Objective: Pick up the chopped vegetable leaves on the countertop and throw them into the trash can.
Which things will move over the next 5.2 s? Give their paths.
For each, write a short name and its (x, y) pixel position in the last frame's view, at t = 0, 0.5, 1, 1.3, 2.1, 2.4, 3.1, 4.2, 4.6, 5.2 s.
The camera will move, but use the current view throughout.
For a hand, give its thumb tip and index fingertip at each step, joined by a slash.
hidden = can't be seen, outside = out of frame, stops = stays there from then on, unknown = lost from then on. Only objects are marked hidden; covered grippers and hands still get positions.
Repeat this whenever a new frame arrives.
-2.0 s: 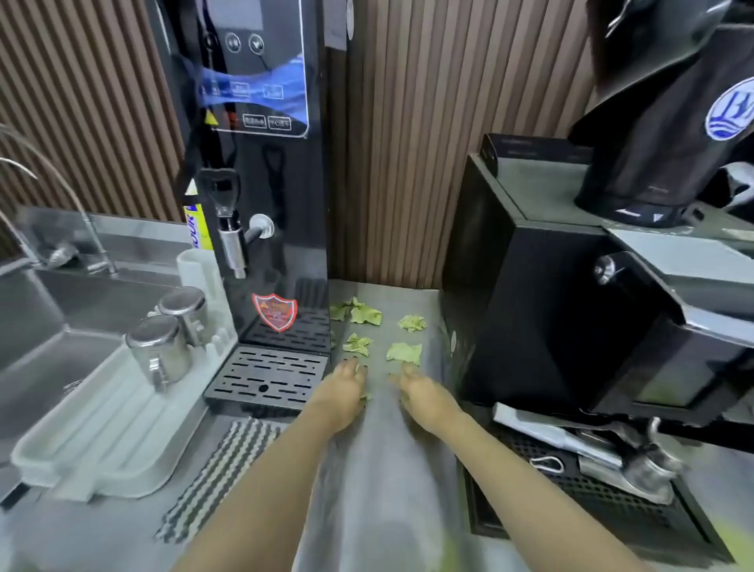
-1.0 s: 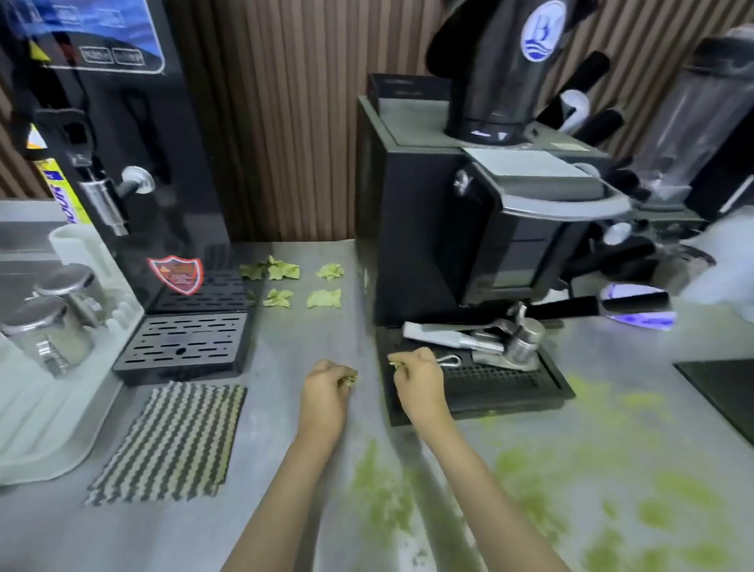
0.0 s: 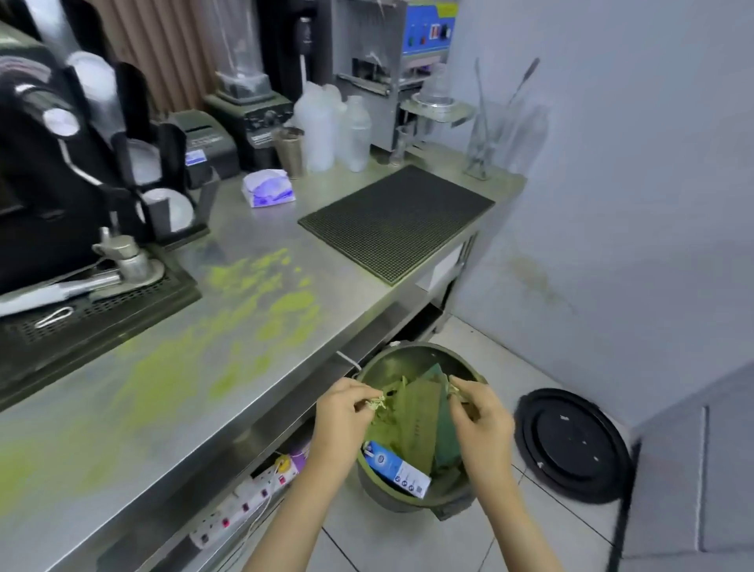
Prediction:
small green leaf scrap: (376, 403) (411, 354) hidden hidden hidden hidden hidden hidden hidden hidden
small green leaf scrap: (455, 390) (428, 353) hidden hidden hidden hidden hidden hidden hidden hidden
crinkled green leaf piece: outside outside outside outside outside outside hidden outside (150, 387) (405, 375)
flat pale green leaf piece: outside outside outside outside outside outside outside (23, 375) (273, 355) (455, 360)
left hand: (367, 407)/(380, 395) (405, 363)/(413, 342) (398, 357)/(405, 339) (364, 331)/(367, 312) outside outside outside outside (125, 380)/(144, 369) (391, 365)/(404, 361)
right hand: (451, 395)/(444, 379) (442, 360)/(432, 338) (462, 340)/(446, 326) (426, 297)/(411, 281) outside outside outside outside (256, 372)/(253, 337) (459, 364)/(458, 343)

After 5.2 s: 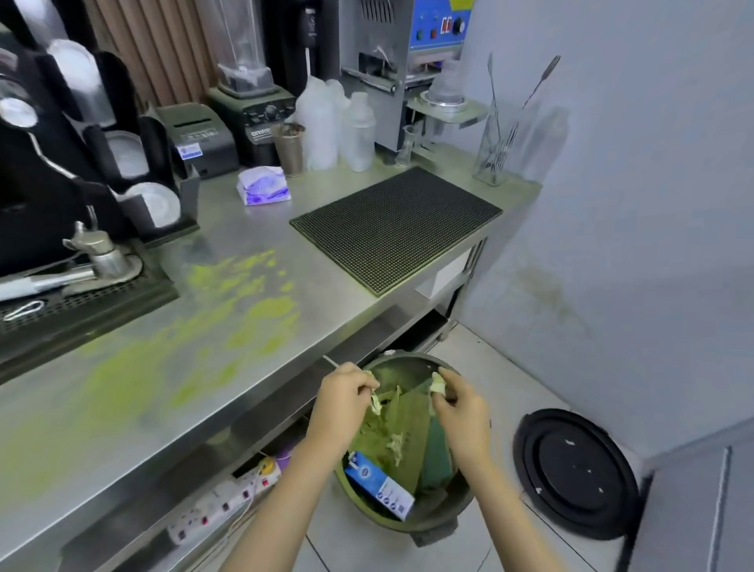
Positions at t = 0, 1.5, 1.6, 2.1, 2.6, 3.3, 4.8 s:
large green leaf piece: outside outside outside outside outside outside (330, 386)
curly light green leaf piece: outside outside outside outside outside outside (412, 408)
left hand: (361, 386)/(376, 383) outside outside outside outside outside (317, 405)/(331, 399)
right hand: (437, 391)/(440, 367) (52, 398)/(47, 367) outside outside outside outside (404, 410)/(406, 391)

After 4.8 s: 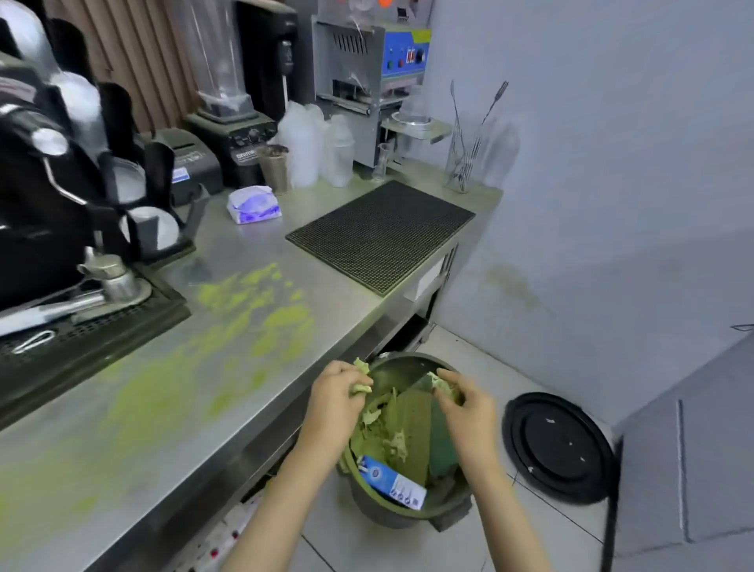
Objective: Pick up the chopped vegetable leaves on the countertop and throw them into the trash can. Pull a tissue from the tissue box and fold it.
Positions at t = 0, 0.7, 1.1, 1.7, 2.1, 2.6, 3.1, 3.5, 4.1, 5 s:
large green leaf piece: (362, 376) (413, 374) hidden hidden hidden hidden hidden hidden hidden hidden
curly light green leaf piece: (441, 383) (443, 366) (444, 395) hidden hidden hidden hidden hidden hidden hidden
white tissue: hidden hidden hidden hidden hidden (246, 177) (244, 180) (243, 183) (249, 122) (285, 171)
left hand: (355, 393)/(367, 386) (417, 374)/(419, 363) (407, 376)/(412, 365) (340, 319)/(345, 307) (278, 269)/(276, 254) (244, 218)/(229, 207) (244, 208)/(217, 198) (250, 212)/(234, 197) (251, 217)/(234, 204) (277, 184)/(278, 186)
right hand: (435, 386)/(434, 369) (442, 371)/(437, 351) (444, 367)/(436, 348) (388, 305)/(384, 286) (321, 256)/(318, 239) (269, 194)/(265, 181) (259, 190)/(254, 189) (253, 181)/(247, 182) (276, 112)/(267, 107) (299, 151)/(301, 132)

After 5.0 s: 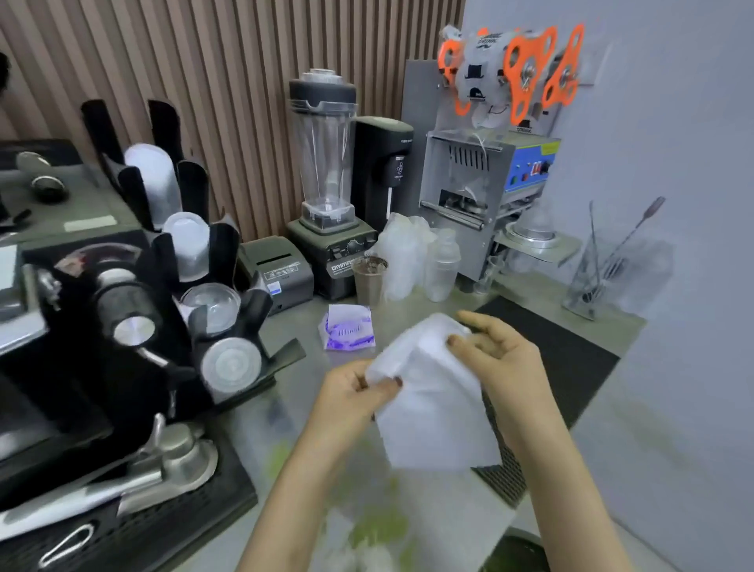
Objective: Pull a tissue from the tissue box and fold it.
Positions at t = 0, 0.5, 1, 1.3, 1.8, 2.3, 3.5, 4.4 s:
white tissue: (431, 395) outside outside outside hidden hidden outside outside
left hand: (407, 386)/(406, 387) outside outside outside outside unknown
right hand: (443, 342)/(447, 316) outside outside outside outside unknown

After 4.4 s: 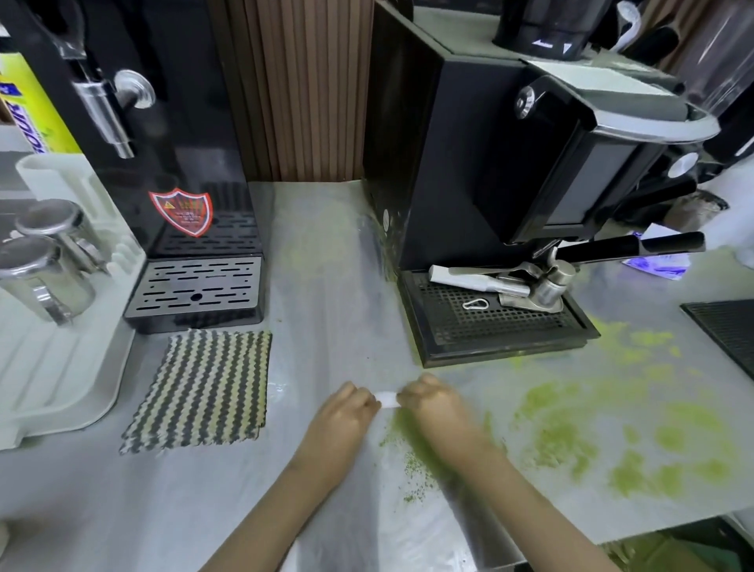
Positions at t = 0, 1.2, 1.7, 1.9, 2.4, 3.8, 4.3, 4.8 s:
white tissue: (388, 400) (411, 408) (355, 370) (352, 374) (355, 397) (393, 440) (471, 455) (528, 468)
left hand: (366, 438)/(377, 421) (392, 439)/(396, 437) (326, 376)/(331, 372) (333, 397)/(336, 393) (327, 424)/(335, 414) (377, 486)/(382, 466) (465, 505)/(468, 484) (558, 570)/(567, 555)
right hand: (420, 444)/(410, 430) (438, 434)/(426, 432) (367, 364)/(371, 379) (372, 365)/(370, 364) (378, 386)/(363, 383) (413, 413)/(394, 422) (502, 441)/(480, 448) (547, 458)/(531, 473)

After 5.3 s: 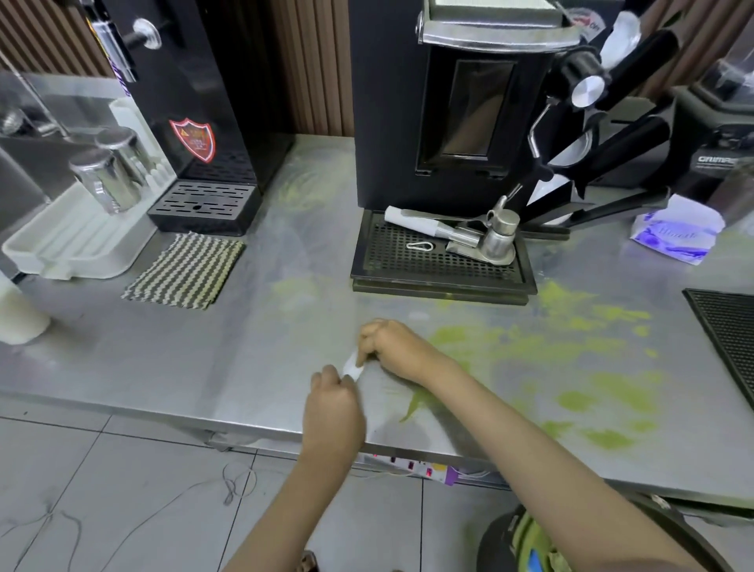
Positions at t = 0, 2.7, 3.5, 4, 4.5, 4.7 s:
white tissue: (352, 368) (409, 369) (458, 364) (438, 325) (497, 336) (457, 322)
left hand: (341, 440)/(347, 420) (414, 456)/(424, 428) (441, 451)/(458, 424) (409, 338)/(419, 330) (482, 360)/(486, 361) (443, 325)/(443, 332)
right hand: (383, 361)/(362, 368) (434, 360)/(417, 365) (489, 366)/(464, 368) (455, 320)/(442, 316) (530, 348)/(505, 340) (486, 330)/(466, 323)

